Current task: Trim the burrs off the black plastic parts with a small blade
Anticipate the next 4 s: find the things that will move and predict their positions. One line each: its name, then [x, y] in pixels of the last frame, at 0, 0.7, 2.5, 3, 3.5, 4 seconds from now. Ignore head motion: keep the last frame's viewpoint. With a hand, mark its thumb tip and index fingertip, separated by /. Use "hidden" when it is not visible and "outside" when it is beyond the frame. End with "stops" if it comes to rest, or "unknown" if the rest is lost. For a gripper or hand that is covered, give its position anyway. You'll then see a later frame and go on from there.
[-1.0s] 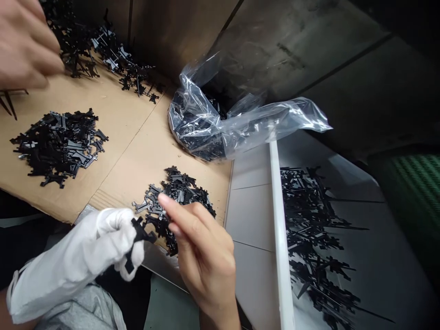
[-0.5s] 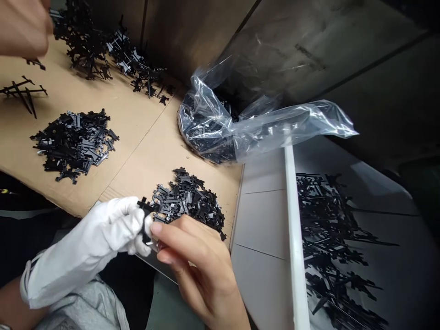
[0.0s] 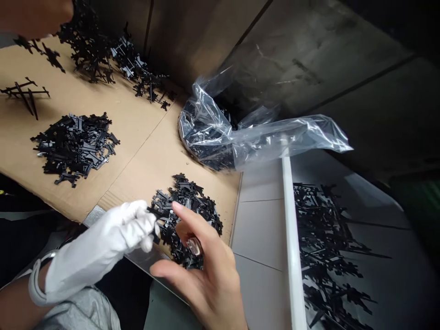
small metal blade: [194, 246] [199, 208] [164, 231] [163, 236] [167, 236] [166, 233]
right hand: [156, 255]/[167, 205] [185, 208]/[190, 197] [166, 233]/[154, 198] [164, 234]/[150, 217] [163, 239]/[152, 207] [166, 236]/[150, 209]

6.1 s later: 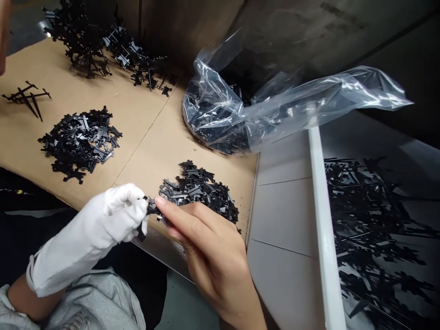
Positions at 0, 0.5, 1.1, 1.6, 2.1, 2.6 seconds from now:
small metal blade: [164, 220] hidden hidden [198, 219] [210, 198] [202, 221]
black plastic part: [147, 214] [145, 215] [147, 214] [170, 201] hidden hidden
left hand: [148, 204]/[144, 211] [157, 206]/[139, 211] [153, 201]/[143, 209] [157, 190]/[159, 195] [104, 157]/[98, 160] [134, 163]/[137, 168]
right hand: [169, 222]/[148, 197] [174, 219]/[157, 196] [169, 220]/[154, 204] [171, 208]/[170, 194] [192, 193]/[195, 185] [168, 205]/[164, 196]

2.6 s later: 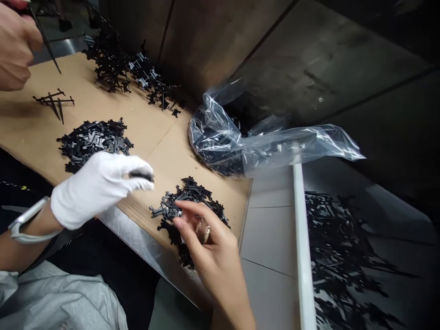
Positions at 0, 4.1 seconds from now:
small metal blade: [205, 233] [179, 230]
black plastic part: [141, 175] [172, 227]
left hand: [149, 174]/[149, 178] [184, 239]/[163, 243]
right hand: [175, 215]/[172, 207] [167, 233]/[172, 242]

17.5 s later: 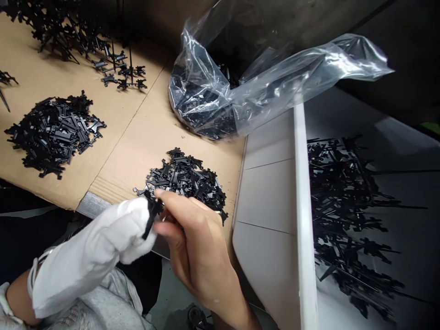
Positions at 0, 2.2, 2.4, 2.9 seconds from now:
small metal blade: [162, 216] [203, 235] [221, 228] hidden
black plastic part: [151, 212] [169, 207] [183, 192] hidden
left hand: [137, 223]/[137, 222] [165, 210]/[147, 237] [151, 185]/[147, 187] [147, 171]/[150, 171]
right hand: [155, 222]/[148, 199] [164, 216]/[183, 231] [179, 202]/[191, 208] [151, 199]/[158, 182]

